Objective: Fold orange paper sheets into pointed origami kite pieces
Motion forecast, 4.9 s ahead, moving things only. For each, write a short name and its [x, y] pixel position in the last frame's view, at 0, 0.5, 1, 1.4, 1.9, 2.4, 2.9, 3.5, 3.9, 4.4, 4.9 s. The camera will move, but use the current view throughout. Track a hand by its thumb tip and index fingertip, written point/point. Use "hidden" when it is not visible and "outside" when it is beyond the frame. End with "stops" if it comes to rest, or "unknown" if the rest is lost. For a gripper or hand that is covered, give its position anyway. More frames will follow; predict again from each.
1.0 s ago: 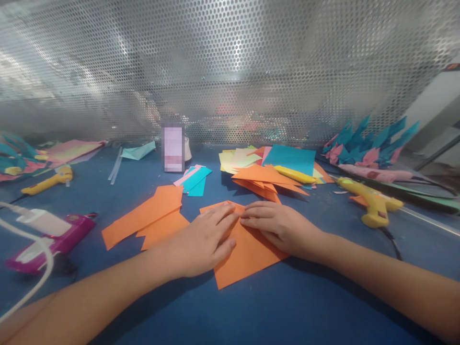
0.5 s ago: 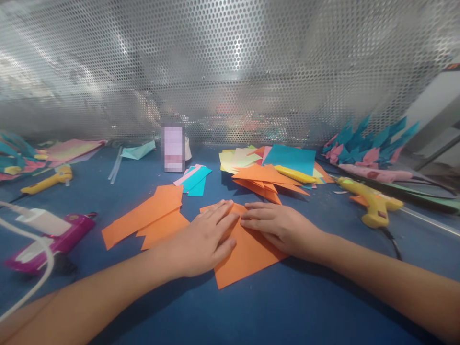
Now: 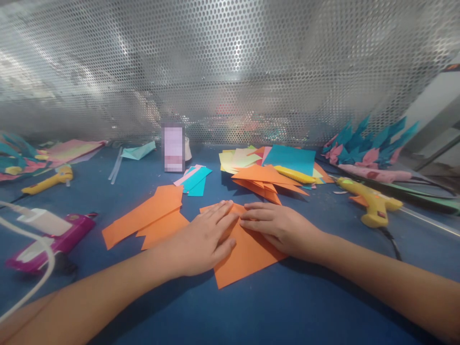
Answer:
left hand: [235, 240]/[241, 217] [235, 243]/[236, 215] [240, 236]/[239, 208] [240, 230]/[246, 213] [237, 236]/[244, 219] [237, 238]/[244, 220] [237, 237]/[242, 222] [225, 214]/[217, 196] [213, 209]/[220, 201] [229, 224]/[232, 229] [237, 231]/[241, 234]
right hand: [256, 224]/[239, 227] [257, 224]/[240, 227] [259, 223]/[241, 227] [259, 222]/[241, 226] [257, 222]/[243, 226] [264, 219]/[257, 224] [273, 212]/[275, 226] [251, 225]/[242, 222] [251, 231]/[238, 221] stops

